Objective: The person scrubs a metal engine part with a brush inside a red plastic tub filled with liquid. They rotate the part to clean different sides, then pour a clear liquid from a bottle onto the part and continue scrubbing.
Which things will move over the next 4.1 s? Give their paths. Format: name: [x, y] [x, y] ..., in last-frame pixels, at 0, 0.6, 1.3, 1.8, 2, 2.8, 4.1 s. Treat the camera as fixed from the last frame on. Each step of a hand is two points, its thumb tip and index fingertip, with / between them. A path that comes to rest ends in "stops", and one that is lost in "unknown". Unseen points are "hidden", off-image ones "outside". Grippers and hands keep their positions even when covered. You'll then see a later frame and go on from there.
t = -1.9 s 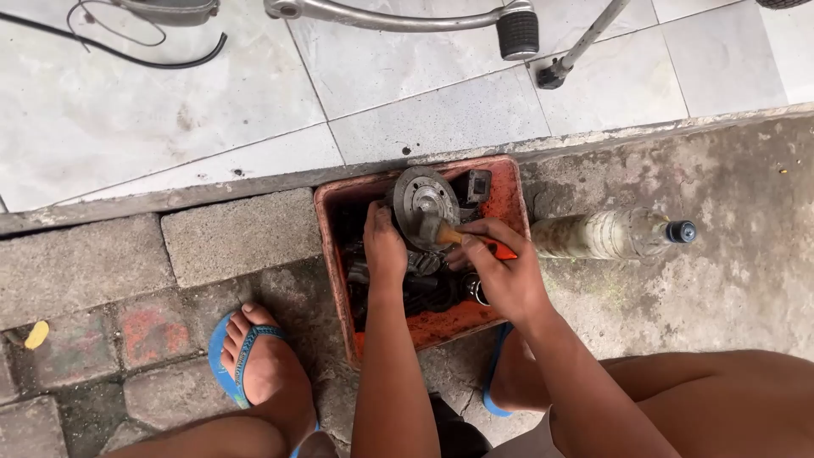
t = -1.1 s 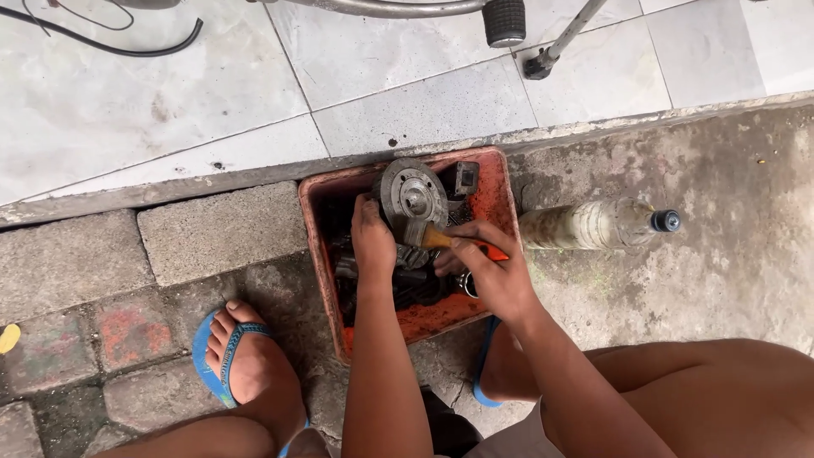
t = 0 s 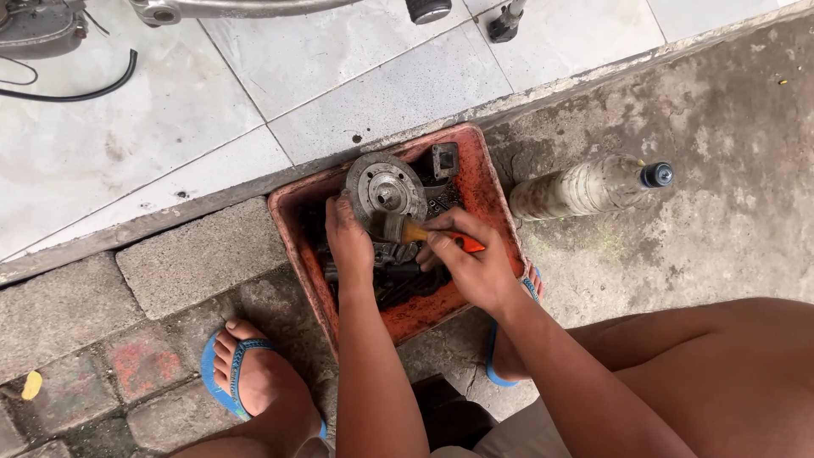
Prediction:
orange-handled paintbrush: [427, 234] [439, 243] [418, 205] [421, 195] [423, 187] [422, 190] [436, 175]
left hand: [341, 198]/[326, 199] [346, 193]/[325, 198] [347, 193]/[327, 195] [360, 189]/[338, 195] [358, 189]/[337, 195] [349, 192]/[331, 200] [352, 190]/[331, 199]
right hand: [426, 237]/[416, 232] [441, 254]/[435, 250] [421, 220]/[417, 209] [426, 194]/[421, 197] [428, 189]/[420, 194] [420, 188]/[411, 191] [436, 175]/[430, 173]

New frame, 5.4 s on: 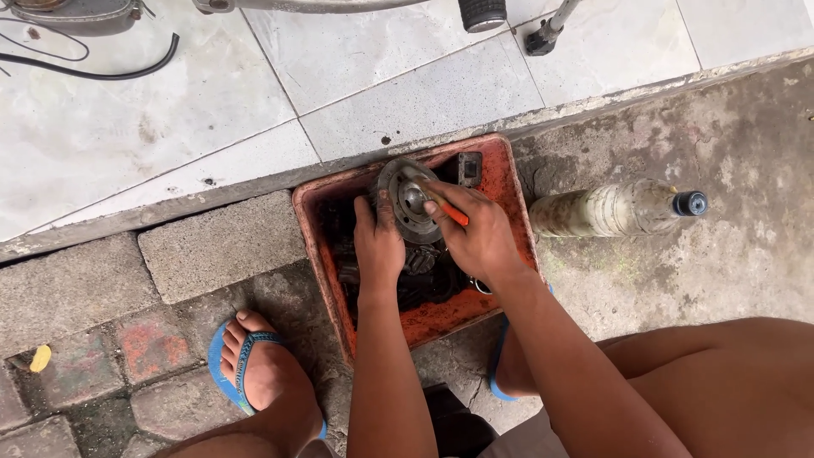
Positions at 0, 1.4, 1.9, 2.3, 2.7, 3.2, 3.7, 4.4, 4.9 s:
orange-handled paintbrush: [440, 204] [469, 197] [473, 200] [473, 194] [470, 193] [478, 207] [470, 202] [472, 193] [459, 201]
right hand: [429, 204]/[427, 186] [471, 197]/[464, 202] [473, 198]/[463, 204] [472, 193]/[465, 195] [464, 194]/[456, 193] [480, 205]/[473, 222] [462, 208]/[458, 209] [471, 195]/[464, 196] [459, 204]/[452, 203]

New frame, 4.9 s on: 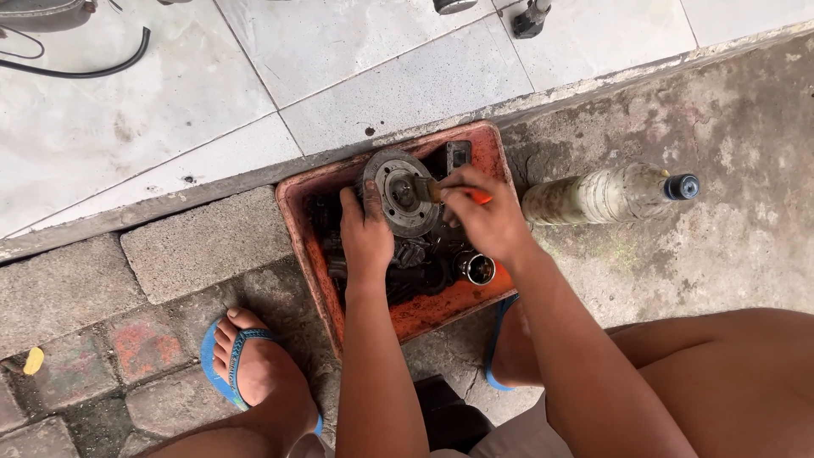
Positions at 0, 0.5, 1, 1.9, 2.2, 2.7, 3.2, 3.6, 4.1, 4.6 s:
orange-handled paintbrush: [445, 192] [447, 192] [445, 193] [457, 182] [427, 193] [436, 180] [455, 171] [449, 188] [458, 200] [460, 201]
left hand: [364, 187]/[344, 189] [362, 185]/[343, 188] [349, 187]/[341, 192] [354, 200]/[336, 195] [364, 194]/[343, 189] [360, 199]/[341, 193] [365, 198]/[343, 193] [370, 193]/[345, 193] [369, 192]/[343, 194] [376, 187]/[348, 187]
right hand: [446, 195]/[439, 194] [437, 199]/[430, 192] [451, 188]/[438, 188] [456, 194]/[448, 188] [418, 193]/[413, 181] [438, 170]/[427, 173] [462, 162]/[454, 175] [452, 188]/[446, 180] [450, 206]/[445, 217] [454, 192]/[448, 207]

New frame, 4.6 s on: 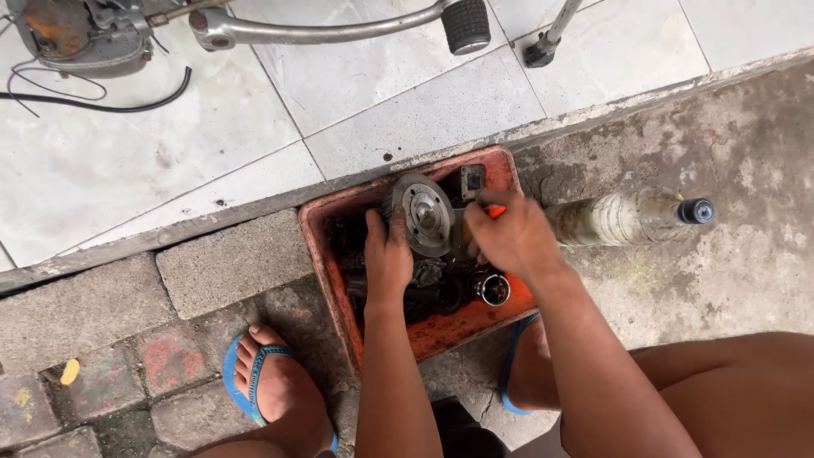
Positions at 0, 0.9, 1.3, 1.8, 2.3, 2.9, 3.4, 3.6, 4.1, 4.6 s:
orange-handled paintbrush: [476, 223] [451, 204] [459, 200] [464, 199] [464, 221] [468, 222] [466, 219] stops
right hand: [470, 214]/[464, 229] [452, 193]/[440, 198] [458, 190]/[452, 194] [466, 192]/[457, 195] [471, 210]/[459, 214] [467, 214]/[460, 217] [469, 213]/[464, 214] [463, 214]/[459, 216] [463, 205]/[456, 209] [471, 208]/[461, 214]

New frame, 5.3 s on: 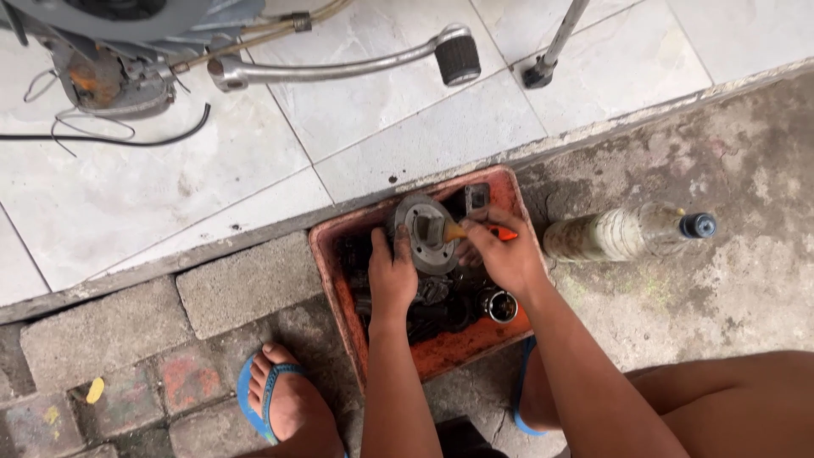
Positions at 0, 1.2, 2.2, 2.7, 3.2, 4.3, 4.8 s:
orange-handled paintbrush: [463, 232] [449, 235] [486, 220] [470, 227] [474, 227] [479, 243] [474, 230]
left hand: [399, 232]/[375, 233] [394, 226]/[374, 226] [400, 230]/[373, 233] [399, 229]/[374, 233] [399, 233]/[375, 233] [397, 228]/[376, 229] [417, 233]/[374, 231]
right hand: [462, 226]/[459, 226] [450, 241]/[440, 224] [496, 213]/[487, 219] [473, 236]/[468, 226] [469, 236]/[467, 232] [486, 243]/[478, 253] [481, 221]/[471, 226]

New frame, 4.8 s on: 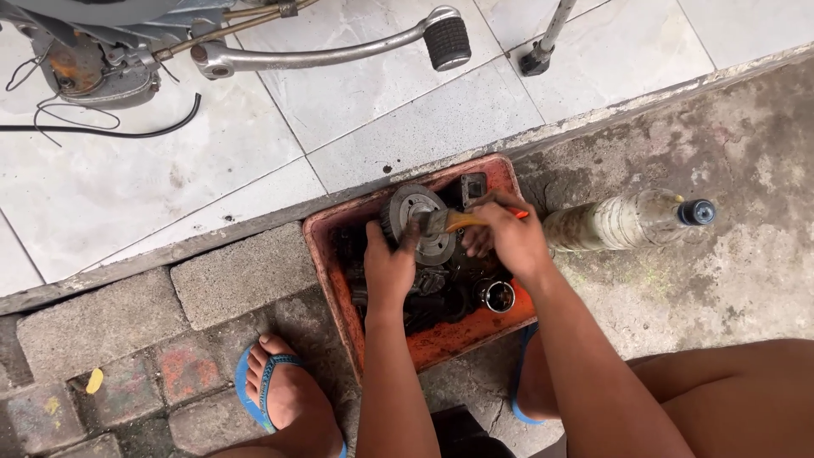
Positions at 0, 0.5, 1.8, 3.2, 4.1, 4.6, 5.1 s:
round finned metal cylinder head: [418, 224] [416, 212] [390, 216] [400, 216] [399, 212] stops
orange-handled paintbrush: [468, 219] [496, 209] [461, 227] [448, 239] [456, 239] [456, 231] [457, 229]
left hand: [412, 223]/[370, 222] [414, 253]/[417, 220] [413, 239]/[344, 229] [375, 227]/[365, 242] [372, 218]/[359, 238] [381, 220]/[365, 240] [379, 220]/[363, 239]
right hand: [476, 210]/[465, 216] [491, 187]/[481, 190] [441, 216]/[440, 225] [449, 234]/[441, 240] [451, 244]/[446, 247] [454, 231]/[445, 235] [455, 228]/[446, 234]

